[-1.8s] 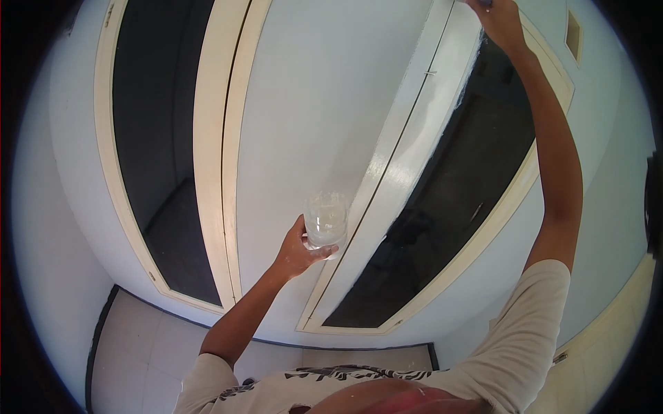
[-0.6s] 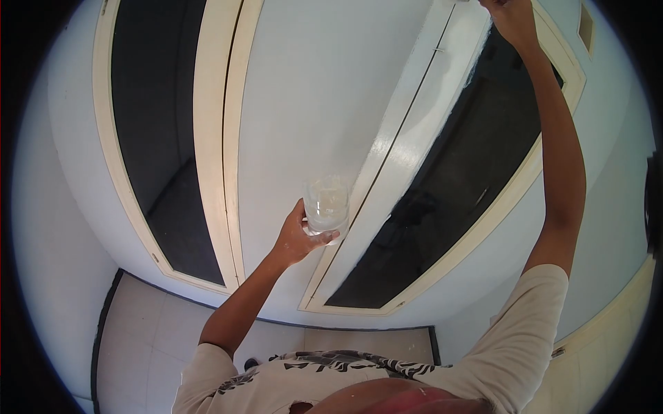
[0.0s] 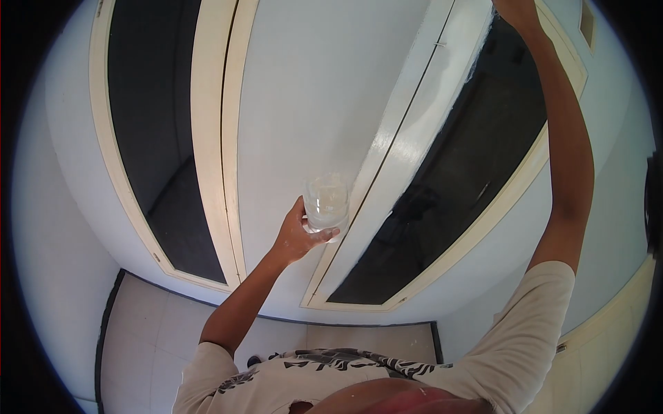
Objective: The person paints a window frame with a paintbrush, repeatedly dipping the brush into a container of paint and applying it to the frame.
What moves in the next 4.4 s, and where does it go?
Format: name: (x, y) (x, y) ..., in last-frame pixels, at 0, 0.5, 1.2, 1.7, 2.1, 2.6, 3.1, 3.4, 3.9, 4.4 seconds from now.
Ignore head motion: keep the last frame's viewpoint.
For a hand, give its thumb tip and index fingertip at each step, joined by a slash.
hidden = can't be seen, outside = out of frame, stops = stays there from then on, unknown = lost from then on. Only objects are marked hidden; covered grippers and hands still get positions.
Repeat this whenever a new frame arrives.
paintbrush with purple-tipped handle: (483, 2) (469, 7) outside (483, 12) (471, 31) (459, 46) (440, 78) (427, 98) (448, 59) (461, 51)

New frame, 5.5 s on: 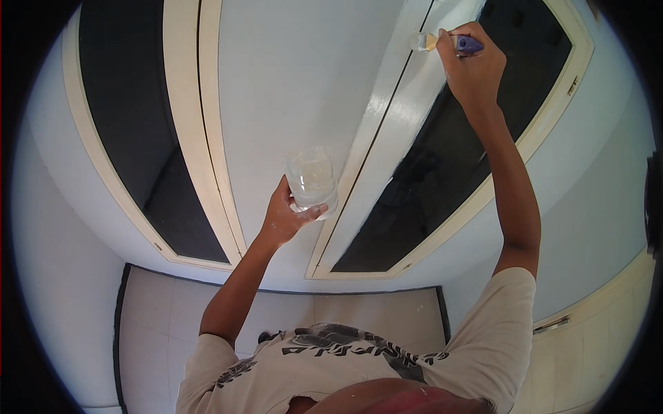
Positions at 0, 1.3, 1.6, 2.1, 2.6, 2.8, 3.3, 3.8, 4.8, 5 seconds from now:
paintbrush with purple-tipped handle: (446, 42) (445, 17) outside outside (470, 5) outside outside hidden hidden hidden
right hand: (442, 29)/(453, 35) (442, 16)/(445, 13) outside unknown

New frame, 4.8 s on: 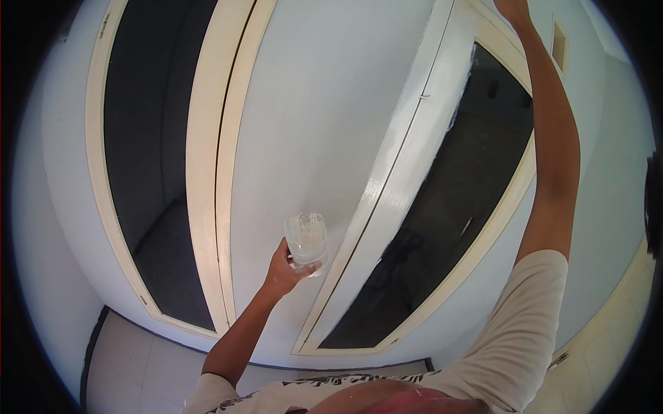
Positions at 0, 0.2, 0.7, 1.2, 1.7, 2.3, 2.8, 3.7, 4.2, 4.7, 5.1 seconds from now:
clear plastic paint container: (305, 240) (305, 240) (306, 240) (306, 243) (305, 244) (296, 249) (284, 258) (284, 264) (277, 266) (277, 273) (292, 288)
paintbrush with purple-tipped handle: hidden hidden (464, 17) (425, 91) (425, 114) (424, 136) (379, 242) (390, 235) (340, 288) (324, 288) (353, 305)
right hand: outside outside (462, 14)/(463, 15) (425, 86)/(426, 80) (443, 38)/(447, 39) (409, 140)/(411, 135) (382, 248)/(379, 244) (387, 243)/(389, 239) (340, 290)/(340, 288) (325, 295)/(323, 292) (359, 306)/(360, 305)

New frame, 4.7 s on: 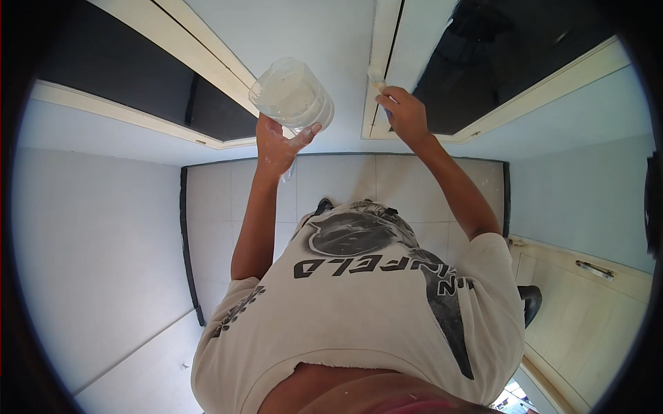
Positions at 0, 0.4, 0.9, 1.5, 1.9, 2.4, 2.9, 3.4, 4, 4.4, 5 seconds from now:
clear plastic paint container: (292, 96) (326, 107) (338, 108) (301, 107) (300, 110) (315, 103) (343, 113) (345, 108) (357, 103) (356, 106) (347, 101)
paintbrush with purple-tipped handle: (383, 90) (426, 124) (351, 123) (280, 106) (284, 107) (334, 135) (345, 127) (339, 110) (379, 131) (374, 136) (381, 133)
left hand: (320, 128)/(291, 93) (337, 136)/(316, 88) (335, 126)/(332, 71) (303, 131)/(304, 75) (295, 131)/(294, 77) (307, 125)/(312, 80) (329, 129)/(343, 86) (341, 128)/(352, 82) (342, 121)/(357, 80) (341, 122)/(357, 84) (341, 122)/(347, 84)
right hand: (385, 100)/(382, 97) (434, 127)/(436, 124) (364, 126)/(375, 114) (281, 112)/(279, 98) (280, 114)/(284, 101) (346, 137)/(357, 140) (340, 128)/(349, 125) (339, 116)/(342, 107) (384, 128)/(391, 134) (376, 133)/(386, 139) (392, 134)/(396, 142)

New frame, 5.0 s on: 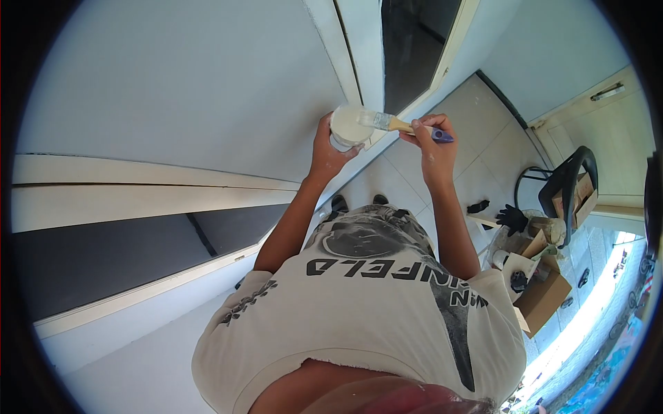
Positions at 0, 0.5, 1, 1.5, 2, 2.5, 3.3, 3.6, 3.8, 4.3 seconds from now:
clear plastic paint container: (351, 126) (330, 141) (310, 163) (304, 164) (305, 161) (306, 158) (309, 155) (316, 152) (321, 150) (325, 148)
paintbrush with purple-tipped handle: (406, 127) (380, 56) (375, 23) (370, 68) hidden hidden hidden hidden hidden outside
left hand: (360, 148)/(340, 113) (342, 163)/(320, 126) (322, 181)/(301, 146) (314, 185)/(297, 145) (315, 182)/(298, 140) (317, 179)/(299, 137) (322, 171)/(299, 133) (330, 169)/(305, 128) (335, 167)/(308, 124) (342, 161)/(309, 123)
right hand: (415, 121)/(422, 126) (397, 63)/(395, 64) (384, 28)/(382, 34) (380, 63)/(379, 69) (380, 87)/(379, 90) (375, 72)/(374, 76) (389, 77)/(389, 73) outside (370, 41)/(350, 34) outside

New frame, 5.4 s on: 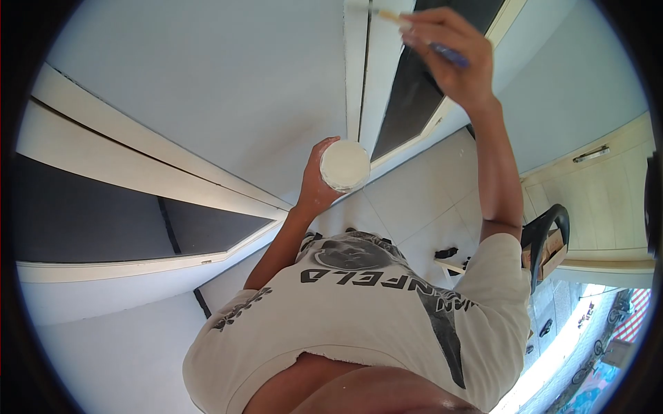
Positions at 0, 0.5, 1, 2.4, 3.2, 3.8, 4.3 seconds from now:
clear plastic paint container: (345, 166) (342, 164) (341, 164) (341, 162) (336, 160) (334, 161) (331, 160)
paintbrush with purple-tipped handle: (410, 28) (403, 86) (399, 90) (406, 44) (414, 39) (404, 66) (385, 115)
left hand: (356, 184)/(335, 140) (354, 183)/(333, 140) (353, 182)/(333, 139) (355, 180)/(334, 136) (352, 177)/(329, 135) (351, 177)/(326, 136) (348, 177)/(322, 136)
right hand: (410, 40)/(409, 33) (403, 85)/(403, 80) (401, 88)/(404, 87) (403, 59)/(399, 51) (411, 58)/(406, 51) (402, 86)/(395, 79) (398, 122)/(385, 119)

